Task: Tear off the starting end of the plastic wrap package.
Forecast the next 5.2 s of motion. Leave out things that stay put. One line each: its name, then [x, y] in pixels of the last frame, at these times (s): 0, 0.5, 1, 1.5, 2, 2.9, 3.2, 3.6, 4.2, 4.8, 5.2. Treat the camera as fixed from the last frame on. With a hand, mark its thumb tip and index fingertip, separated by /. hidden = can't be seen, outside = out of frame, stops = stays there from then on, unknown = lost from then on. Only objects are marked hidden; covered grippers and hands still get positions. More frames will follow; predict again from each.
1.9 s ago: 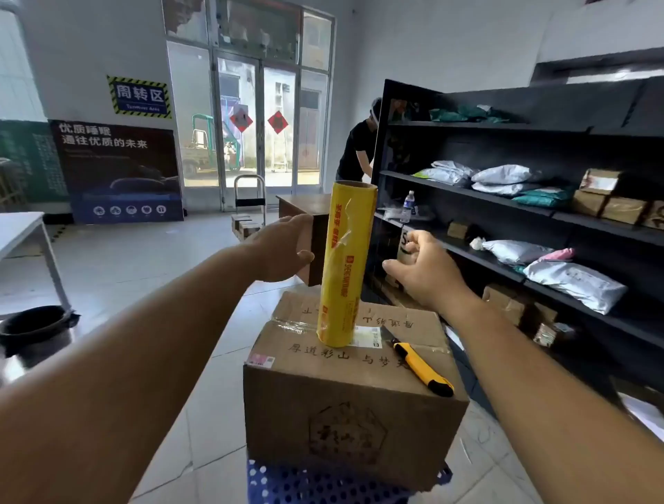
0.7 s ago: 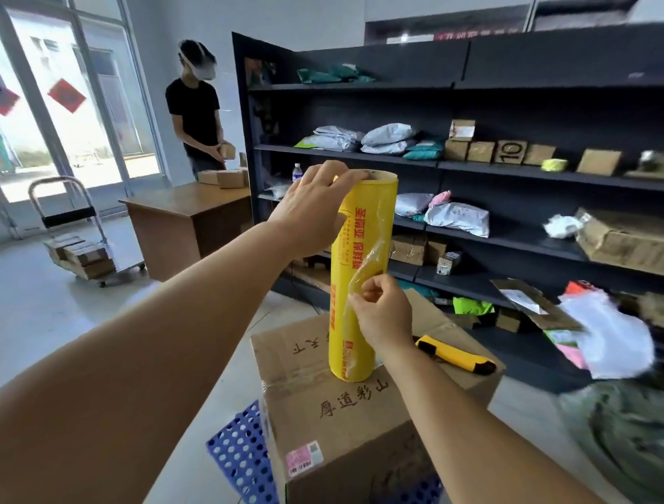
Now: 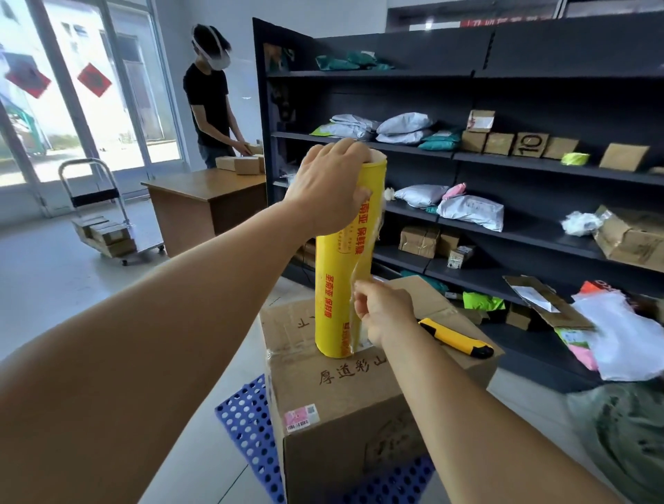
yellow plastic wrap roll: [347, 260] [285, 273] [76, 340] [60, 380] [157, 361] [215, 360] [216, 359] [229, 353] stops
left hand: [373, 181]/[371, 152] [298, 173]/[297, 140] [103, 239]/[102, 201] [75, 303]/[87, 269] [167, 314]/[174, 294] [217, 343]/[228, 325] [210, 353]/[214, 321] [224, 388]/[224, 384] [220, 372]/[224, 380] [217, 382]/[226, 390] [231, 383]/[224, 393]
right hand: [352, 294]/[357, 288] [313, 295]/[319, 300] [154, 337]/[146, 381] [134, 402]/[129, 405] [195, 387]/[195, 390] [226, 403]/[219, 407] [220, 401]/[215, 407] [219, 400]/[220, 404] [240, 422]/[237, 417] [214, 397]/[215, 393] [216, 404]/[214, 404]

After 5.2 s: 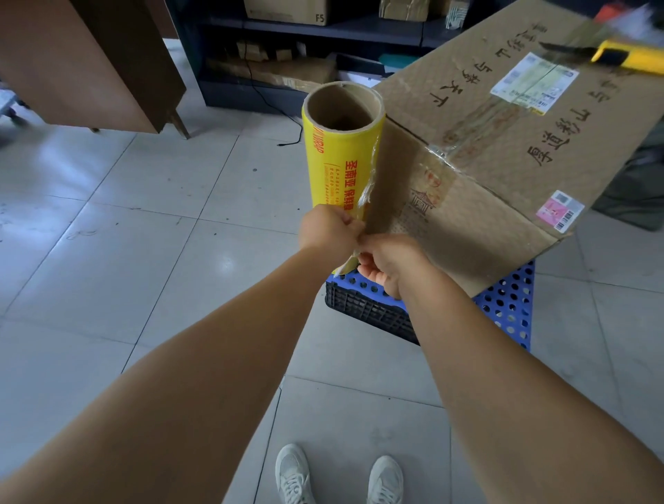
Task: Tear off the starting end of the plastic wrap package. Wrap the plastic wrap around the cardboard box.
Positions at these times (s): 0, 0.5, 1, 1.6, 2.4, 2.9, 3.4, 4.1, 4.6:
yellow plastic wrap roll: [343, 179] [344, 177] [348, 190] [370, 225] [462, 279] [460, 277] [463, 277] [466, 277] [474, 287]
left hand: [359, 219]/[355, 234] [352, 215]/[356, 230] [343, 189]/[318, 163] [400, 193]/[412, 166] [531, 248]/[548, 212] [548, 254]/[543, 216] [553, 251]/[548, 218] [561, 263]/[551, 222] [554, 265]/[546, 222]
right hand: [354, 250]/[359, 250] [374, 248]/[371, 250] [374, 235]/[375, 228] [410, 264]/[407, 249] [536, 288]/[525, 282] [511, 269]/[512, 277] [475, 291]/[512, 259] [477, 283]/[514, 257] [518, 252]/[527, 229]

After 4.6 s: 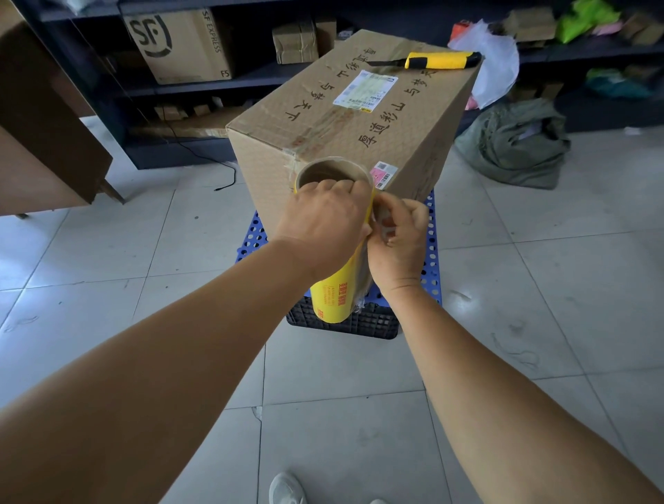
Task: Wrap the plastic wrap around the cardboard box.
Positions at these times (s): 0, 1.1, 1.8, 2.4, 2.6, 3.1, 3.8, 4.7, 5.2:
yellow plastic wrap roll: [337, 249] [321, 237] [321, 239] [325, 236] [326, 233] [328, 233] [280, 232] [228, 225] [248, 217]
left hand: [370, 213]/[360, 185] [345, 196]/[338, 172] [347, 198]/[336, 168] [326, 217]/[341, 165] [283, 207]/[310, 183] [279, 199]/[289, 187] [249, 179]/[278, 159] [187, 185]/[195, 187] [203, 172]/[215, 174]
right hand: [369, 216]/[368, 196] [345, 296]/[347, 294] [372, 298]/[367, 300] [331, 290]/[333, 291] [331, 291]/[331, 298] [332, 301]/[327, 298] [280, 294]/[280, 294] [275, 227]/[312, 230] [292, 249]/[297, 257]

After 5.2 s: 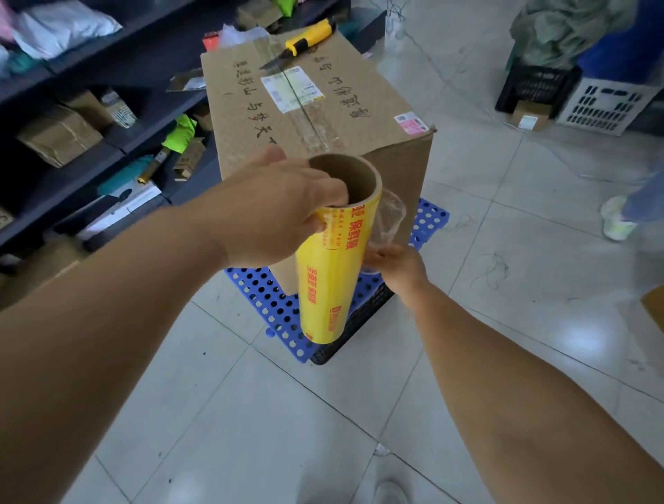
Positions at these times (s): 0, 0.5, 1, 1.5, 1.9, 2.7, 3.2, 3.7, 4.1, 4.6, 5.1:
yellow plastic wrap roll: [333, 255] [385, 237] [389, 220] [387, 217] [391, 214] [394, 217] [383, 218] [392, 216] [397, 217] [380, 227] [386, 220]
left hand: [330, 219]/[344, 210] [393, 179]/[403, 167] [414, 168]/[418, 163] [415, 169]/[416, 158] [420, 169]/[420, 158] [424, 168]/[422, 155] [420, 168]/[420, 152] [449, 163]/[425, 155] [438, 195]/[425, 175] [431, 194]/[414, 175] [405, 183]/[380, 166]
right hand: [358, 260]/[363, 264] [411, 236]/[423, 233] [448, 189]/[444, 195] [406, 177]/[408, 173] [399, 185]/[388, 181] [418, 215]/[410, 216] [403, 254]/[398, 258] [418, 240]/[421, 232] [409, 244]/[405, 241] [411, 249]/[405, 243] [402, 278]/[397, 276]

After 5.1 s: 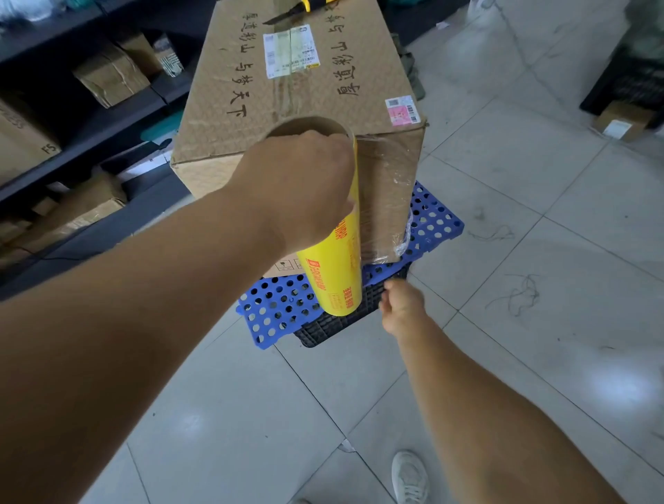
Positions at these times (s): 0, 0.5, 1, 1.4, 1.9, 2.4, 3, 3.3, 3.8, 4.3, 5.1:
yellow plastic wrap roll: [328, 227] [319, 222] [289, 244] [273, 247] [251, 242] [222, 242] [182, 215] [190, 201] [184, 192] [181, 187] [182, 177]
left hand: [358, 185]/[333, 158] [278, 194]/[285, 173] [296, 190]/[257, 176] [228, 192]/[239, 164] [184, 199]/[197, 166] [133, 209]/[144, 172] [87, 183]/[88, 154] [82, 167]/[94, 153] [66, 152]/[80, 140] [92, 123]/[106, 113] [67, 88]/[104, 83]
right hand: [383, 287]/[379, 283] [335, 303]/[333, 301] [333, 300]/[320, 304] [315, 308]/[304, 313] [296, 313]/[287, 317] [263, 319]/[259, 318] [235, 287]/[235, 286] [232, 284]/[230, 282] [219, 270]/[219, 267] [201, 258]/[217, 258] [192, 261]/[208, 246]

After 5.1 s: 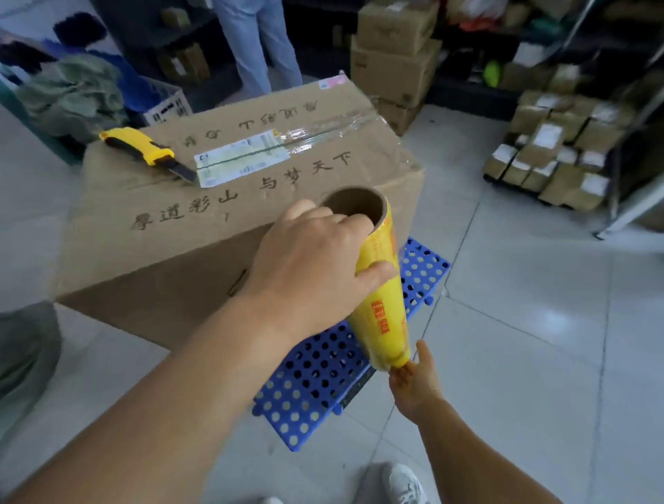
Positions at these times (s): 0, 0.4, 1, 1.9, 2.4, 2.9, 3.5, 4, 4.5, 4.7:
yellow plastic wrap roll: [371, 283] [341, 308] [296, 325] [212, 378] [155, 394] [111, 396] [96, 376] [100, 320] [95, 309] [97, 294]
left hand: [400, 256]/[364, 239] [348, 262]/[309, 245] [235, 287]/[237, 258] [96, 337]/[115, 297] outside/[37, 321] outside outside outside outside outside
right hand: [417, 341]/[388, 346] [383, 365]/[373, 371] [333, 416]/[338, 409] [272, 483]/[286, 473] [202, 499]/[226, 489] [154, 474]/[172, 461] [143, 430]/[153, 414] [131, 374]/[127, 365] [116, 371]/[136, 361] [110, 344]/[129, 339]

